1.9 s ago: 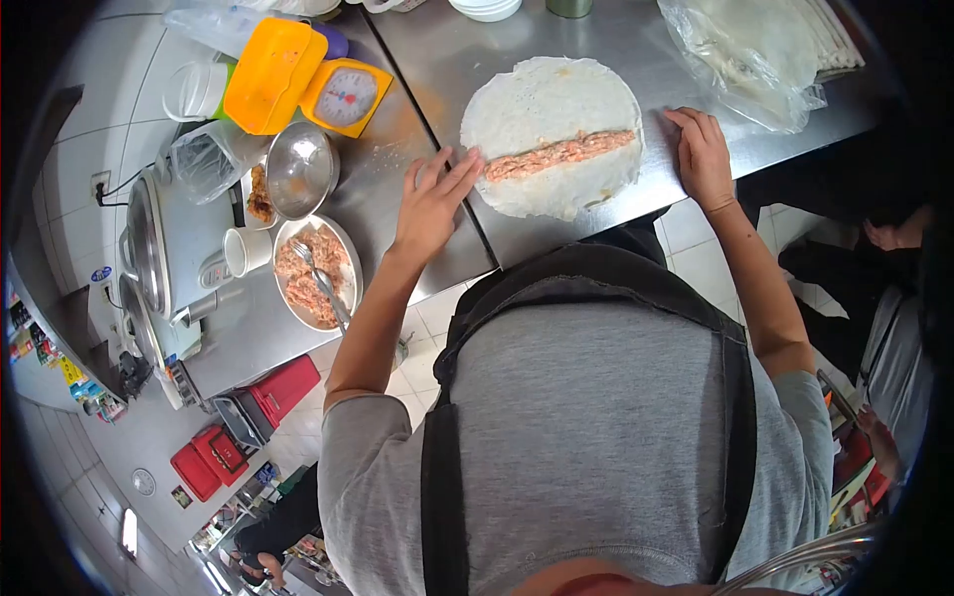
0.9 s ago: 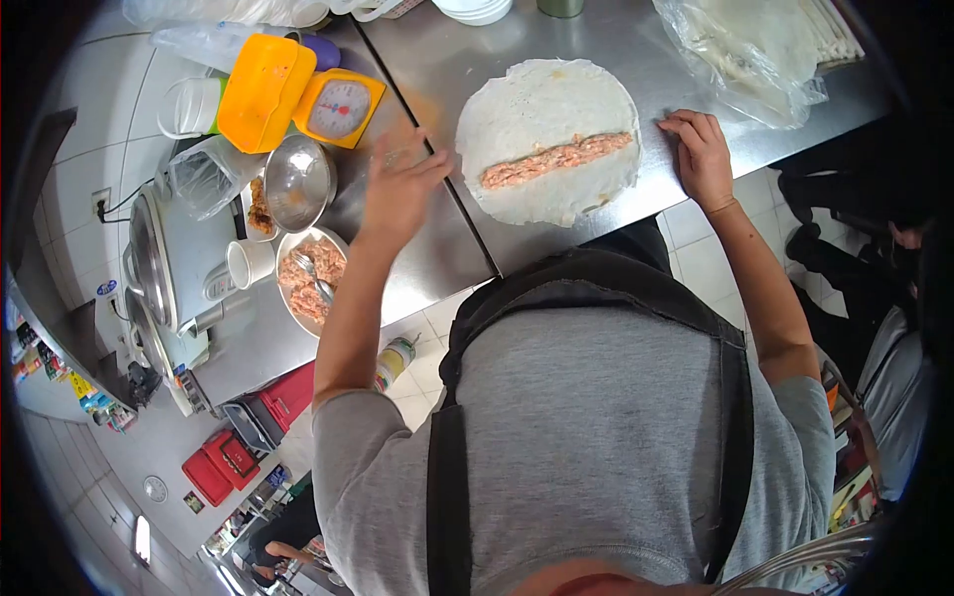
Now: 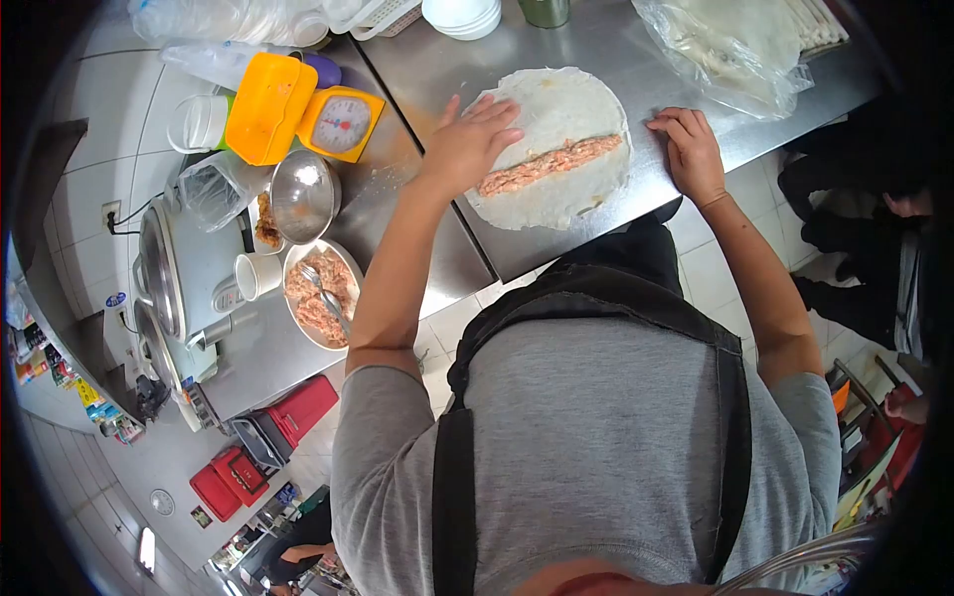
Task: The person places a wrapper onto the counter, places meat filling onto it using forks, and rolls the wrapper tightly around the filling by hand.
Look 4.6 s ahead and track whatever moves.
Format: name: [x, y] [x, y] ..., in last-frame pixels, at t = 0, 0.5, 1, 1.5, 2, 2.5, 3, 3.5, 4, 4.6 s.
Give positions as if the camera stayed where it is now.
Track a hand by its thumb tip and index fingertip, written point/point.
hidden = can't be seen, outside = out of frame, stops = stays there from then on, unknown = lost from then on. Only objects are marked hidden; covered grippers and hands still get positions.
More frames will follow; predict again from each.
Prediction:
left hand: [512, 139]/[510, 111] [525, 123]/[519, 81] [541, 125]/[531, 82] [485, 168]/[475, 152] [313, 179]/[319, 190] [593, 115]/[599, 106] [615, 130]/[627, 114] [596, 108]/[612, 101] [618, 125]/[633, 131] [566, 104]/[589, 84]

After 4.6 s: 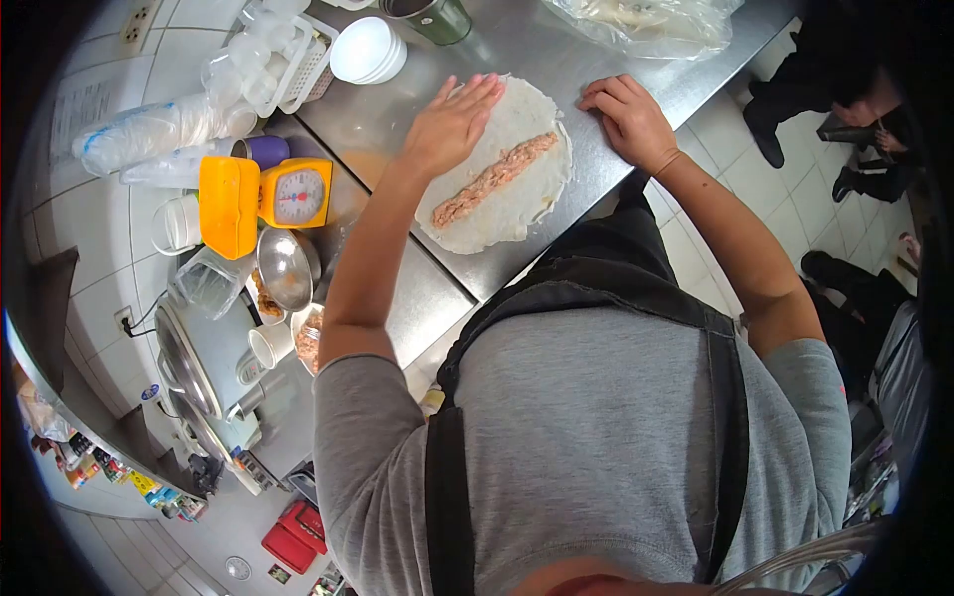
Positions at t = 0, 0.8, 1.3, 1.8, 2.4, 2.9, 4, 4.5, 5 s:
left hand: [488, 116]/[506, 87] [407, 234]/[417, 204] [395, 219]/[394, 206] [519, 111]/[540, 95] [526, 102]/[533, 103] [505, 124]/[513, 121] [447, 147]/[475, 113] [393, 209]/[392, 203] [411, 196]/[401, 191]
right hand: [608, 114]/[589, 105] [609, 113]/[585, 104] [593, 106]/[577, 100] [569, 139]/[573, 131] [561, 140]/[562, 131] [552, 154]/[544, 144] [529, 133]/[516, 117] [521, 149]/[510, 132] [475, 280]/[450, 286]

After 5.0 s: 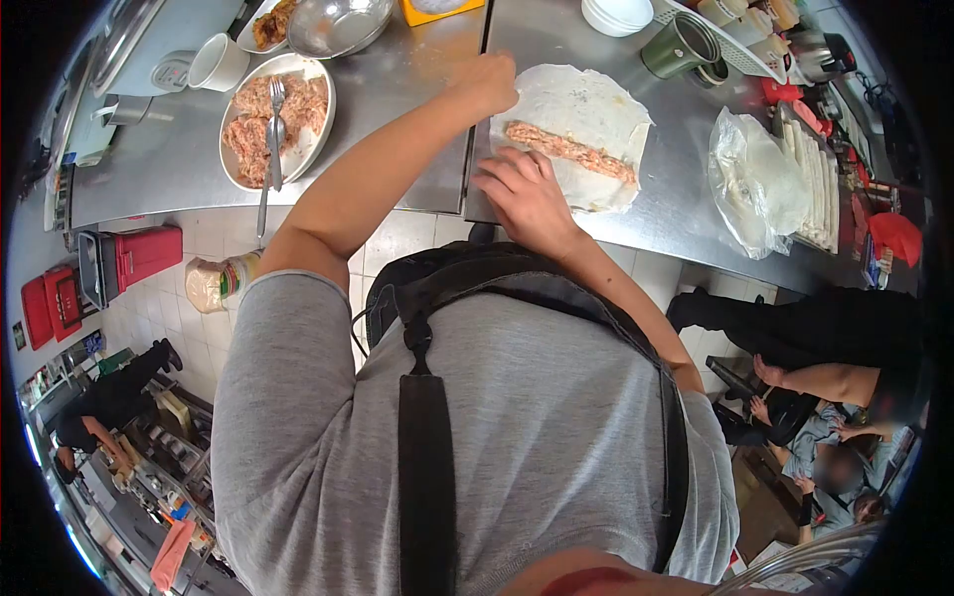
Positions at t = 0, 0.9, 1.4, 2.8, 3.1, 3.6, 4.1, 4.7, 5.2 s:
left hand: [508, 94]/[501, 82] [513, 89]/[531, 92] [518, 104]/[525, 107] [508, 93]/[550, 81] [502, 102]/[544, 87] [546, 82]/[589, 83] [560, 91]/[602, 100] [511, 152]/[498, 139] [525, 160]/[530, 152]
right hand: [497, 199]/[479, 181] [497, 169]/[492, 153] [502, 166]/[499, 143] [491, 136]/[509, 121] [494, 133]/[509, 122] [638, 147]/[641, 130] [627, 139]/[631, 113] [620, 201]/[641, 196] [624, 199]/[632, 197]

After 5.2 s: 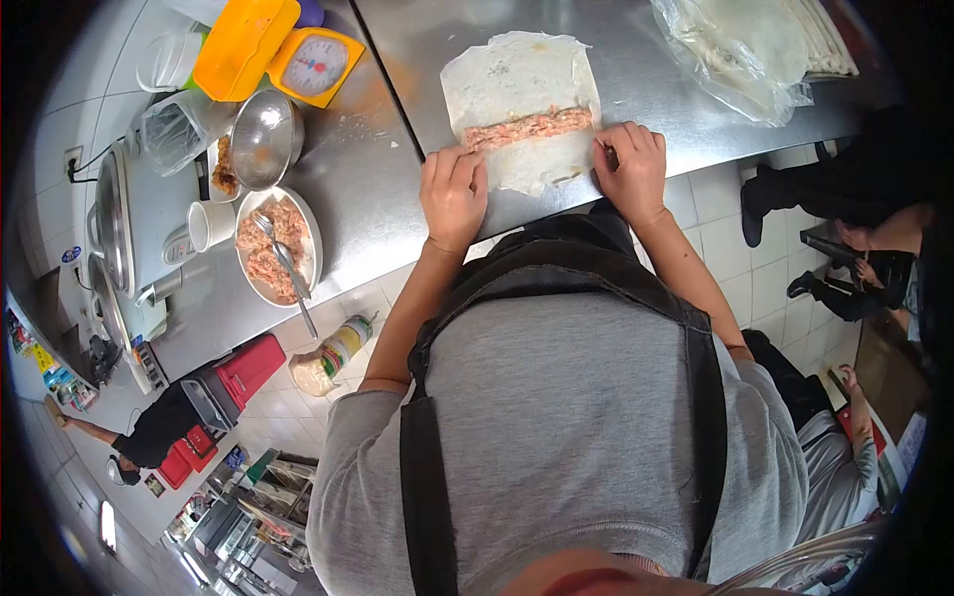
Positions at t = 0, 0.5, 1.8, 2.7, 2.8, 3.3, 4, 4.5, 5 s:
left hand: [481, 166]/[479, 158] [457, 163]/[459, 142] [462, 157]/[462, 129] [451, 151]/[455, 132] [455, 149]/[459, 131] [468, 157]/[463, 130] [440, 169]/[442, 157] [458, 165]/[457, 158] [456, 161]/[450, 154]
right hand: [598, 145]/[603, 139] [616, 150]/[605, 136] [593, 133]/[586, 103] [601, 129]/[594, 103] [599, 130]/[593, 106] [595, 132]/[591, 105] [608, 139]/[602, 111] stops

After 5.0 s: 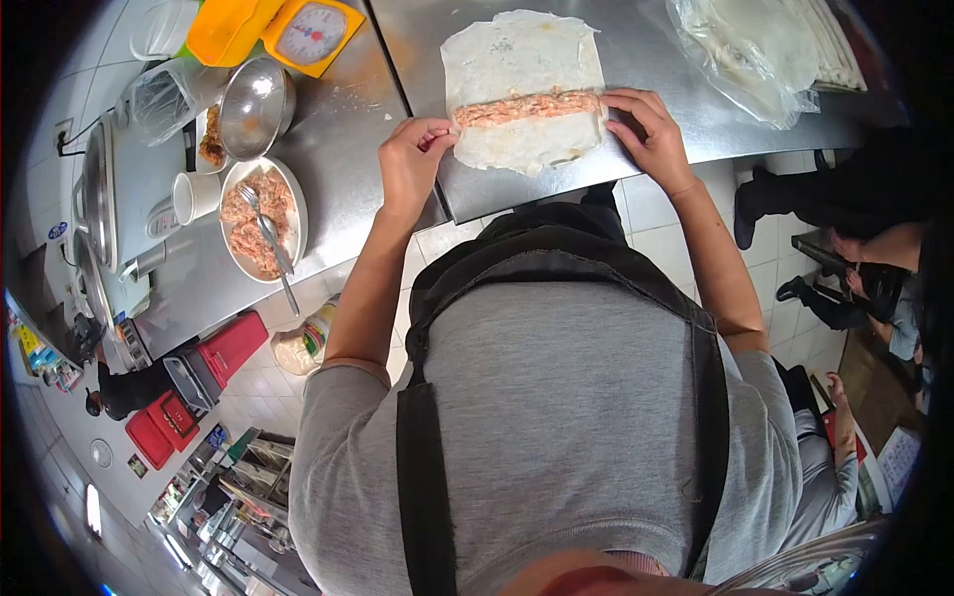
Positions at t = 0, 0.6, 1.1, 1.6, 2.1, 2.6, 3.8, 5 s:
left hand: [451, 137]/[446, 130] [460, 129]/[464, 103] [460, 134]/[463, 106] [405, 106]/[403, 86] [257, 103]/[271, 88] [460, 155]/[465, 148] [449, 164]/[465, 149] [453, 133]/[457, 129]
right hand: [610, 124]/[606, 99] [610, 124]/[606, 99] [609, 124]/[607, 99] [611, 122]/[608, 95] [620, 118]/[611, 98] [612, 129]/[611, 117] [613, 145]/[604, 124] [590, 156]/[591, 129]

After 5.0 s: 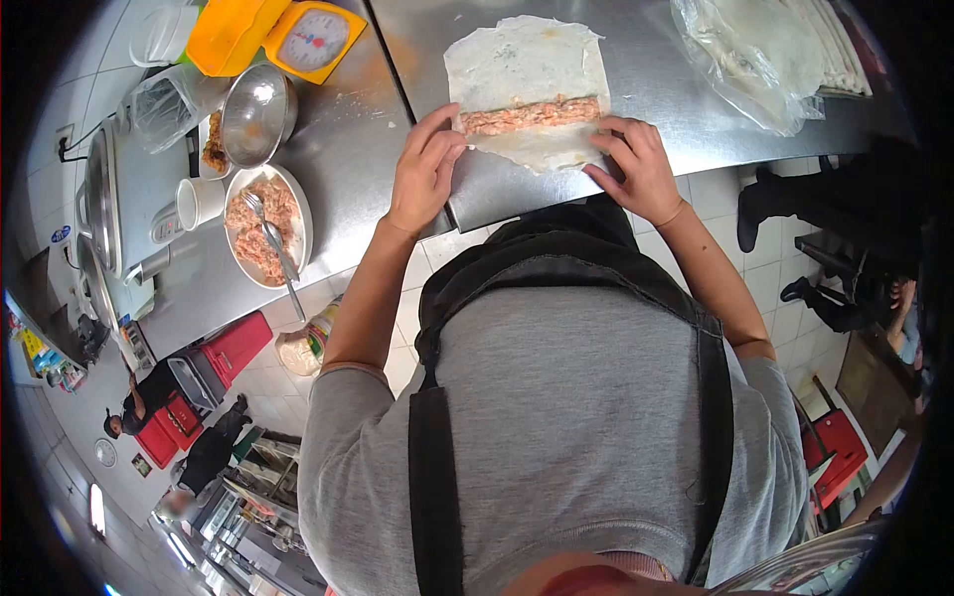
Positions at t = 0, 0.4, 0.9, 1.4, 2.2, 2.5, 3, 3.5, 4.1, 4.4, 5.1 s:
thin white wrapper with meat filling: [529, 97] [528, 86] [527, 82] [527, 80] [525, 74] stops
left hand: [457, 143]/[461, 139] [455, 132]/[461, 121] [449, 119]/[447, 115] [449, 106]/[445, 104] [445, 101]/[451, 97] [448, 105]/[461, 101] [451, 102]/[463, 100] stops
right hand: [594, 165]/[595, 138] [607, 150]/[605, 136] [604, 117]/[606, 107] [603, 94]/[603, 89] [601, 74]/[592, 69] [599, 75]/[590, 71] [593, 84]/[588, 69] [594, 83]/[581, 71] [595, 83]/[577, 72] [589, 77]/[574, 63] [599, 82]/[582, 69]

